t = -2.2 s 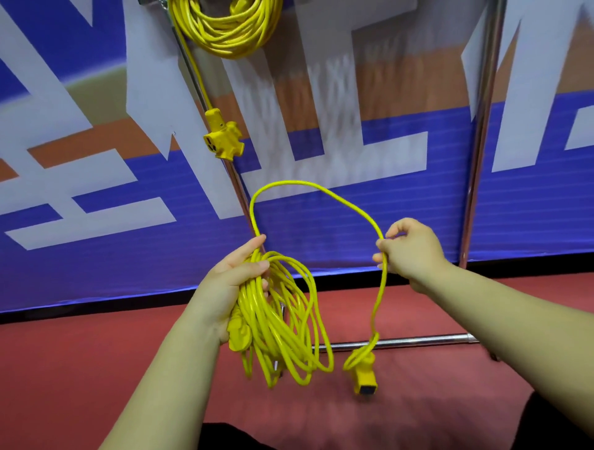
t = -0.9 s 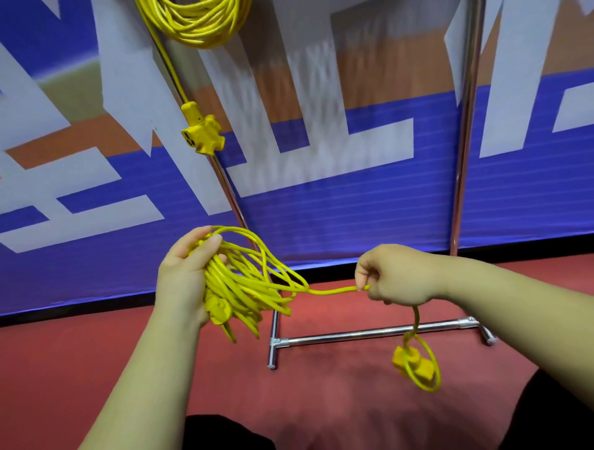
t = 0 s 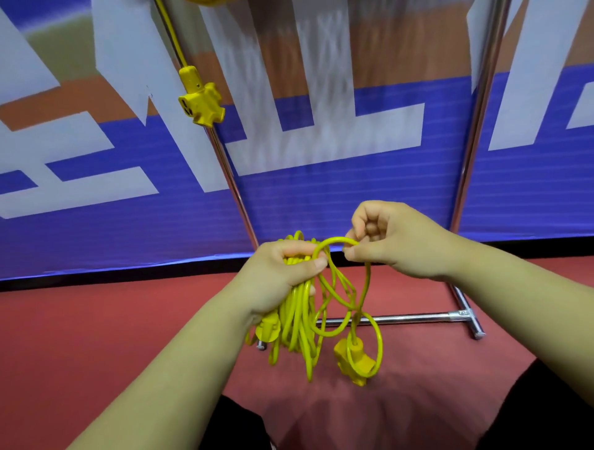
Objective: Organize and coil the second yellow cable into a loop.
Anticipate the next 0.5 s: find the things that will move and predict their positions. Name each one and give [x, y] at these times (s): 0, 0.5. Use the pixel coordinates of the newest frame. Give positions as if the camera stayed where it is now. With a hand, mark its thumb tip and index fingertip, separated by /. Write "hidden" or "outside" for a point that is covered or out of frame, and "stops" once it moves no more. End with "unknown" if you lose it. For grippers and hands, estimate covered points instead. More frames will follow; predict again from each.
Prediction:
yellow extension cord: [302, 306] [280, 276]
left hand: [325, 261]/[326, 256] [265, 226]/[271, 219]
right hand: [347, 256]/[361, 238] [363, 287]/[364, 272]

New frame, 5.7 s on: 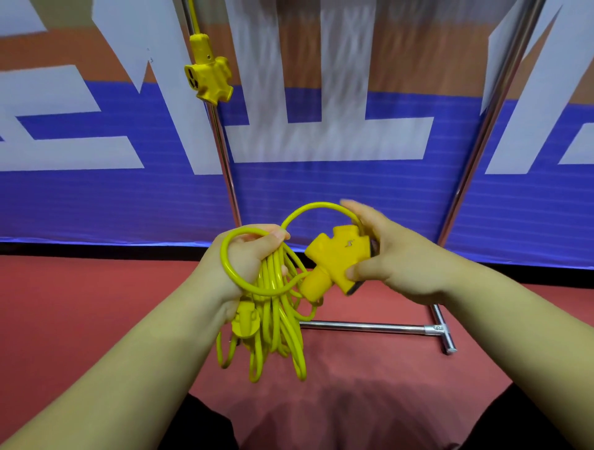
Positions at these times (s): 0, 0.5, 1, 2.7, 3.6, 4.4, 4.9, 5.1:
yellow extension cord: [274, 302] [268, 298] [249, 301] [217, 254] [306, 311] [224, 289] [218, 284] [238, 294]
right hand: [342, 280]/[337, 202] [343, 261]/[348, 213] [354, 246]/[362, 229] [345, 289]/[344, 281] [343, 239]/[358, 228] [369, 233]/[378, 232] [315, 312]/[310, 313] [302, 294]/[291, 293]

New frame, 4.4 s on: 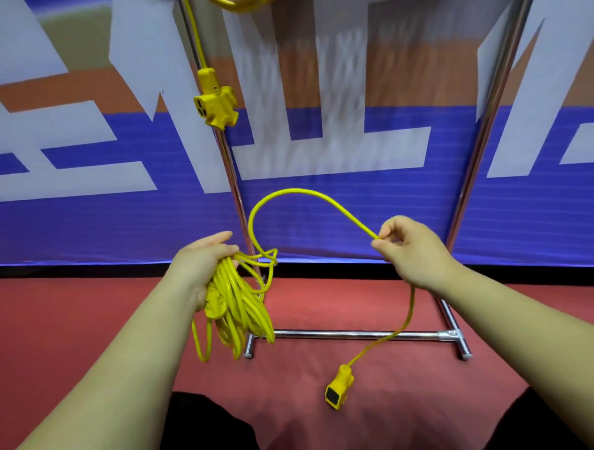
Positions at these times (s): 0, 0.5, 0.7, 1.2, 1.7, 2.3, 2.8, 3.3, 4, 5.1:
yellow extension cord: [238, 302] [232, 298] [251, 306] [302, 307] [300, 290] [243, 279] [213, 289] [251, 315] [301, 315] [292, 327]
left hand: [238, 249]/[235, 232] [233, 252]/[233, 237] [262, 264]/[264, 248] [319, 256]/[305, 225] [295, 250]/[304, 225] [222, 237]/[228, 210] [195, 255]/[191, 222] [278, 278]/[279, 257] [317, 288]/[329, 253] [272, 305]/[308, 258]
right hand: [373, 242]/[382, 240] [325, 321]/[321, 322] [311, 304]/[301, 303] [333, 237]/[337, 230] [361, 243]/[374, 239] [316, 335]/[304, 321] [311, 277]/[312, 268] [311, 246]/[310, 235] [360, 226]/[363, 217] [325, 316]/[307, 214]

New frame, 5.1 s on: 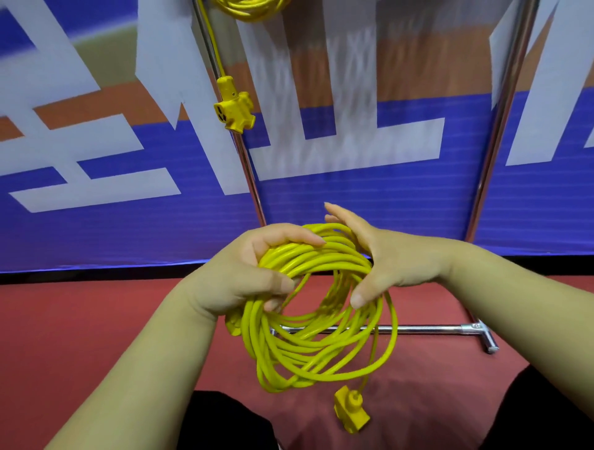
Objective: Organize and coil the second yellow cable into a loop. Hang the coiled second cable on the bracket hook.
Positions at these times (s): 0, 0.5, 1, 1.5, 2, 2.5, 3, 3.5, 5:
yellow extension cord: [316, 311] [307, 282] [329, 280] [350, 308] [344, 283] [319, 226] [344, 223] [368, 262] outside
right hand: [346, 301]/[325, 207] [341, 260]/[311, 215] [351, 212]/[330, 184] [341, 257]/[318, 234] [371, 256]/[352, 210] [349, 228]/[346, 174] [368, 200]/[364, 145] [380, 222]/[356, 171] outside

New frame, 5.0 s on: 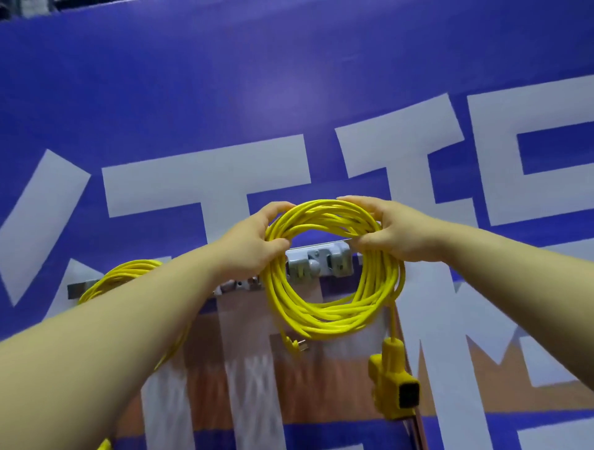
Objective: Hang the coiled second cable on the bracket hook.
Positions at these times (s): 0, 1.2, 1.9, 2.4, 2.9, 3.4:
yellow extension cord: [332, 269] [332, 297] stops
left hand: [290, 238]/[297, 206] [296, 256]/[306, 231] [293, 270]/[307, 251] [292, 270]/[304, 246] [285, 262]/[298, 242] [289, 239]/[294, 239]
right hand: [349, 242]/[337, 198] [346, 237]/[337, 224] [348, 254]/[337, 240] [343, 261]/[334, 237] [348, 245]/[335, 236] [350, 224]/[342, 227]

